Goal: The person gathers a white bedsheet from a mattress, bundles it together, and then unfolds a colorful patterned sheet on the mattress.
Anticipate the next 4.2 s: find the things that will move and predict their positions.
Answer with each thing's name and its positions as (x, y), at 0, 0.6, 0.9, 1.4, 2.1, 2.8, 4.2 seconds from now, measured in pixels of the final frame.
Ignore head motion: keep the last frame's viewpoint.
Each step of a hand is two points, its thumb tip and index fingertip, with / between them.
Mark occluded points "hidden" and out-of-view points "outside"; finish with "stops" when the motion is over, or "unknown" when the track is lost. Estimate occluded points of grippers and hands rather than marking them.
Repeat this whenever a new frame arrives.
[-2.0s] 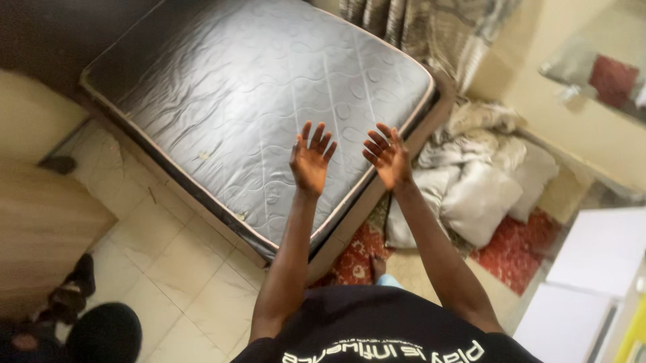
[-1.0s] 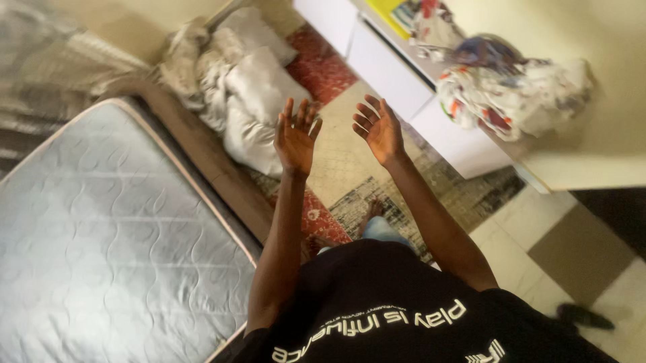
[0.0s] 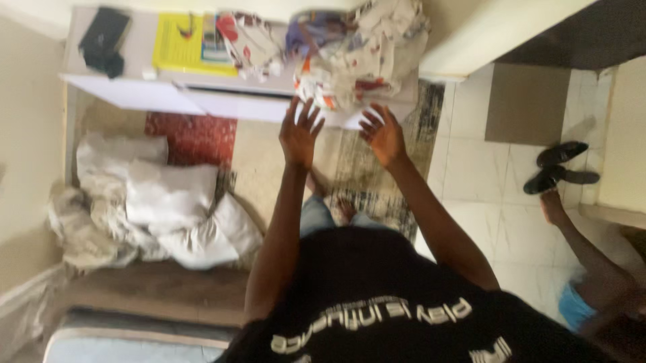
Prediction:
white bedsheet with colorful circles: (318, 83) (318, 83) (334, 55) (348, 47) (330, 23) (322, 13) (207, 301)
left hand: (287, 116)/(296, 98) (329, 85)/(327, 86) (323, 60)/(307, 67) (346, 65)/(348, 67) (368, 61)/(363, 51) (292, 32)/(279, 29) (219, 308)/(217, 290)
right hand: (387, 116)/(371, 112) (354, 76)/(352, 75) (338, 66)/(352, 52) (347, 59)/(361, 58) (380, 39)/(385, 40) outside (192, 289)/(190, 285)

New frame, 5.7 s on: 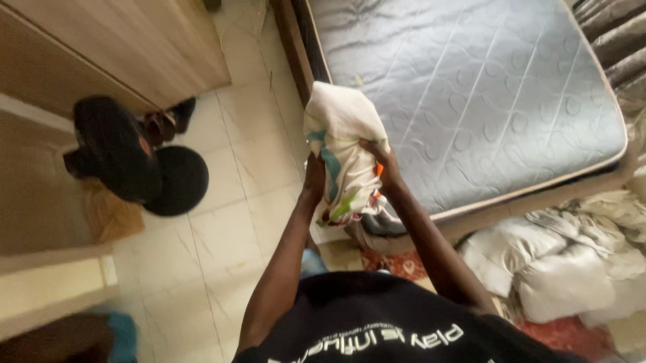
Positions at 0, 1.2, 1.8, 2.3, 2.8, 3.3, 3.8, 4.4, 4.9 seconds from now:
white bedsheet with colorful circles: (346, 151) (358, 30) (379, 2) outside outside outside (483, 22) (473, 29) (469, 61)
left hand: (324, 141)/(332, 143) (344, 14)/(347, 31) outside/(383, 3) outside outside outside (421, 32)/(419, 35) (417, 31)/(418, 32) (424, 56)/(425, 55)
right hand: (366, 145)/(362, 135) (374, 25)/(374, 24) outside outside outside (467, 1)/outside (451, 47)/(450, 52) (469, 64)/(469, 66) (472, 118)/(488, 123)

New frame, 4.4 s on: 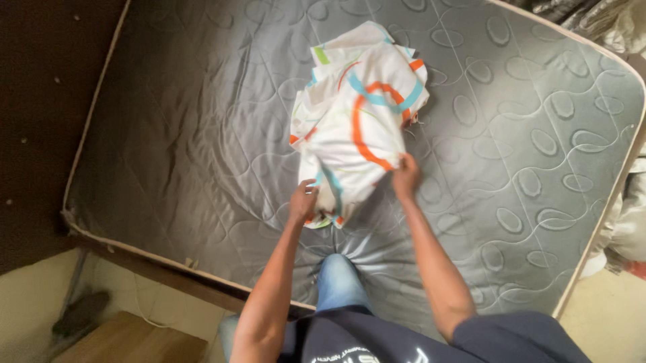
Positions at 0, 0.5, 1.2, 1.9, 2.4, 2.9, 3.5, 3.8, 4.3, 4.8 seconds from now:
white bedsheet with colorful circles: (355, 121) (388, 144) (404, 137) (381, 141) (381, 136) (362, 141) (380, 142) (416, 136) (407, 143) (395, 150)
left hand: (317, 188)/(313, 180) (348, 188)/(342, 179) (333, 198)/(330, 194) (318, 163)/(313, 162) (300, 174)/(301, 174) (335, 178)/(338, 151) (303, 176)/(305, 171) (274, 144)/(278, 139) (351, 178)/(349, 169) (343, 188)/(343, 194)
right hand: (401, 156)/(400, 154) (478, 200)/(501, 192) (356, 134)/(354, 126) (323, 180)/(325, 176) (384, 174)/(391, 157) (355, 160)/(357, 156) (501, 86)/(504, 87) outside (447, 173)/(448, 161) (413, 217)/(412, 191)

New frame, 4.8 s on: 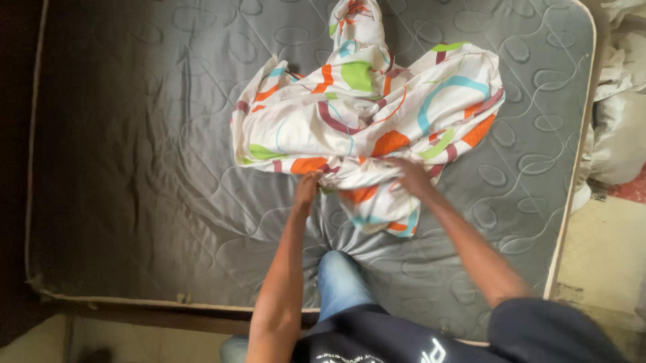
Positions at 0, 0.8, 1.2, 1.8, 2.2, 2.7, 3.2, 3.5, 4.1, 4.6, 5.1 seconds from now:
white bedsheet with colorful circles: (363, 123) (387, 139) (370, 181) (341, 179) (340, 181) (320, 178) (302, 179) (301, 174) (323, 186) (359, 188) (359, 188)
left hand: (321, 171)/(322, 177) (344, 232)/(338, 227) (338, 283)/(339, 279) (305, 261)/(281, 252) (313, 244)/(286, 233) (201, 252)/(195, 255) (265, 248)/(245, 232) (243, 212)/(242, 212) (234, 279)/(234, 265) (434, 324)/(432, 301) outside
right hand: (394, 186)/(388, 160) (450, 272)/(454, 254) (415, 329)/(410, 318) (343, 252)/(344, 247) (349, 228)/(355, 228) (347, 232)/(358, 221) (333, 217)/(330, 205) (379, 203)/(375, 198) (408, 289)/(408, 276) (564, 341)/(556, 316) outside

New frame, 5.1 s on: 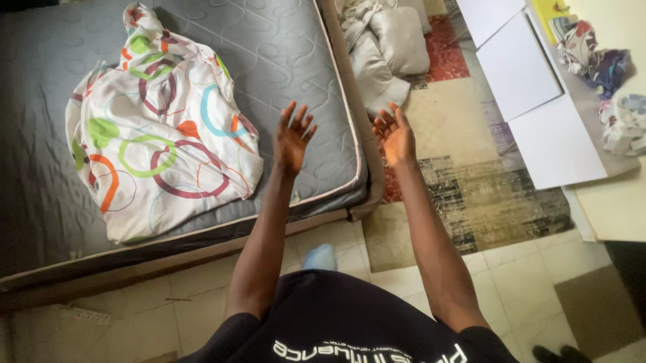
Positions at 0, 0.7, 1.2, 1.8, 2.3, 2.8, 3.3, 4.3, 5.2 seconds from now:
white bedsheet with colorful circles: (161, 133) (161, 133) (161, 133) (161, 133) (161, 133) (132, 146) (137, 149) (215, 118) (192, 128)
left hand: (283, 114)/(294, 102) (330, 57)/(333, 51) (342, 46)/(339, 38) (320, 72)/(310, 66) (233, 100)/(228, 99) (197, 145)/(176, 159) (210, 147)/(211, 150) (306, 115)/(307, 118) (221, 64)/(218, 66)
right hand: (400, 111)/(391, 103) (416, 33)/(405, 33) outside outside (232, 29)/(229, 37) (156, 99)/(137, 98) (178, 93)/(172, 98) (294, 63)/(284, 67) (198, 50)/(196, 53)

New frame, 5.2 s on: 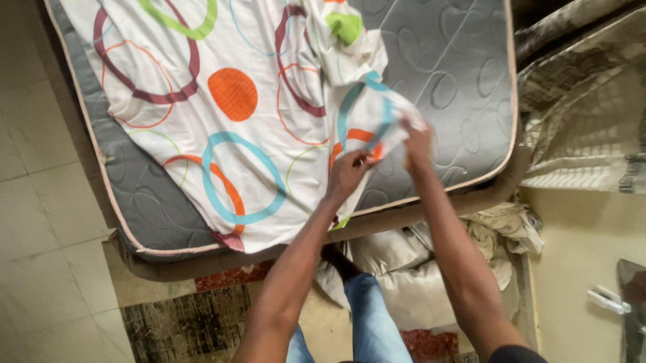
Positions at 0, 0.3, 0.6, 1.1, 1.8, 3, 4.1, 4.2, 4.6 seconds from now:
white bedsheet with colorful circles: (242, 106) (277, 110) (256, 93) (278, 84) (267, 91) (233, 90) (267, 74) (264, 69) (257, 65)
left hand: (369, 162)/(369, 155) (381, 209)/(378, 190) (357, 202)/(355, 194) (306, 158)/(318, 162) (99, 128)/(111, 135) (108, 59)/(107, 55) (227, 157)/(228, 154) (195, 151)/(198, 147) outside
right hand: (408, 121)/(405, 116) (530, 194)/(534, 196) (412, 205)/(412, 194) (374, 207)/(370, 203) (398, 156)/(403, 147) (381, 60)/(371, 42) (337, 136)/(338, 135) (361, 120)/(364, 120) (551, 111)/(554, 108)

